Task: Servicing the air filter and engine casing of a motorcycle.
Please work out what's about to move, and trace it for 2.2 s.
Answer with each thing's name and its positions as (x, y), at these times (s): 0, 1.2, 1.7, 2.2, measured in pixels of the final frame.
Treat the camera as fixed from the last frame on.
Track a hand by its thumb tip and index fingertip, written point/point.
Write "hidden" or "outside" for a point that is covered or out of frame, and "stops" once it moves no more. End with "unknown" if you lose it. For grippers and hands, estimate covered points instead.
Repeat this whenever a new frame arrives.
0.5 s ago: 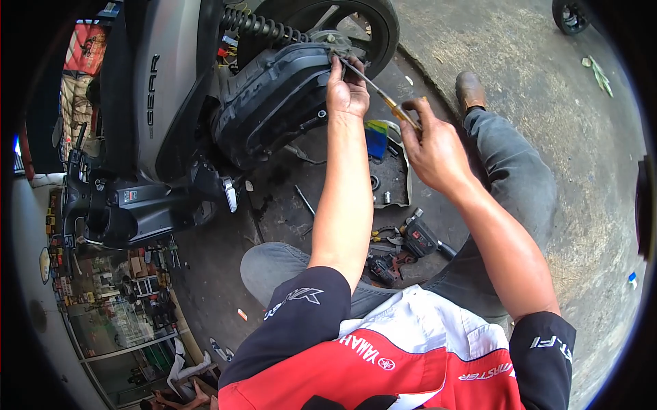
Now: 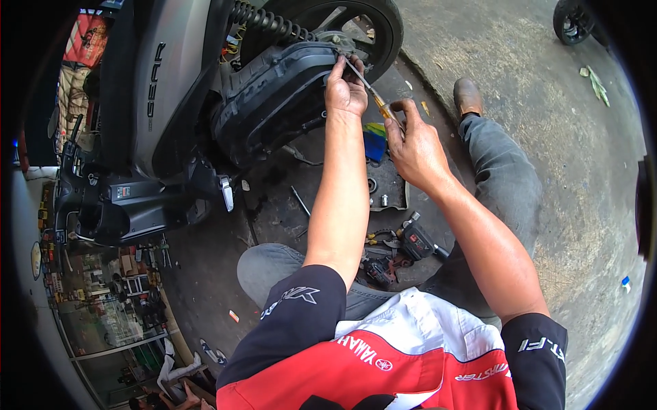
left hand: (338, 56)/(342, 54) (361, 78)/(369, 75) (359, 76)/(369, 80) (366, 72)/(372, 78)
right hand: (392, 122)/(397, 109) (382, 127)/(398, 106) (391, 118)/(378, 123) (392, 114)/(400, 115)

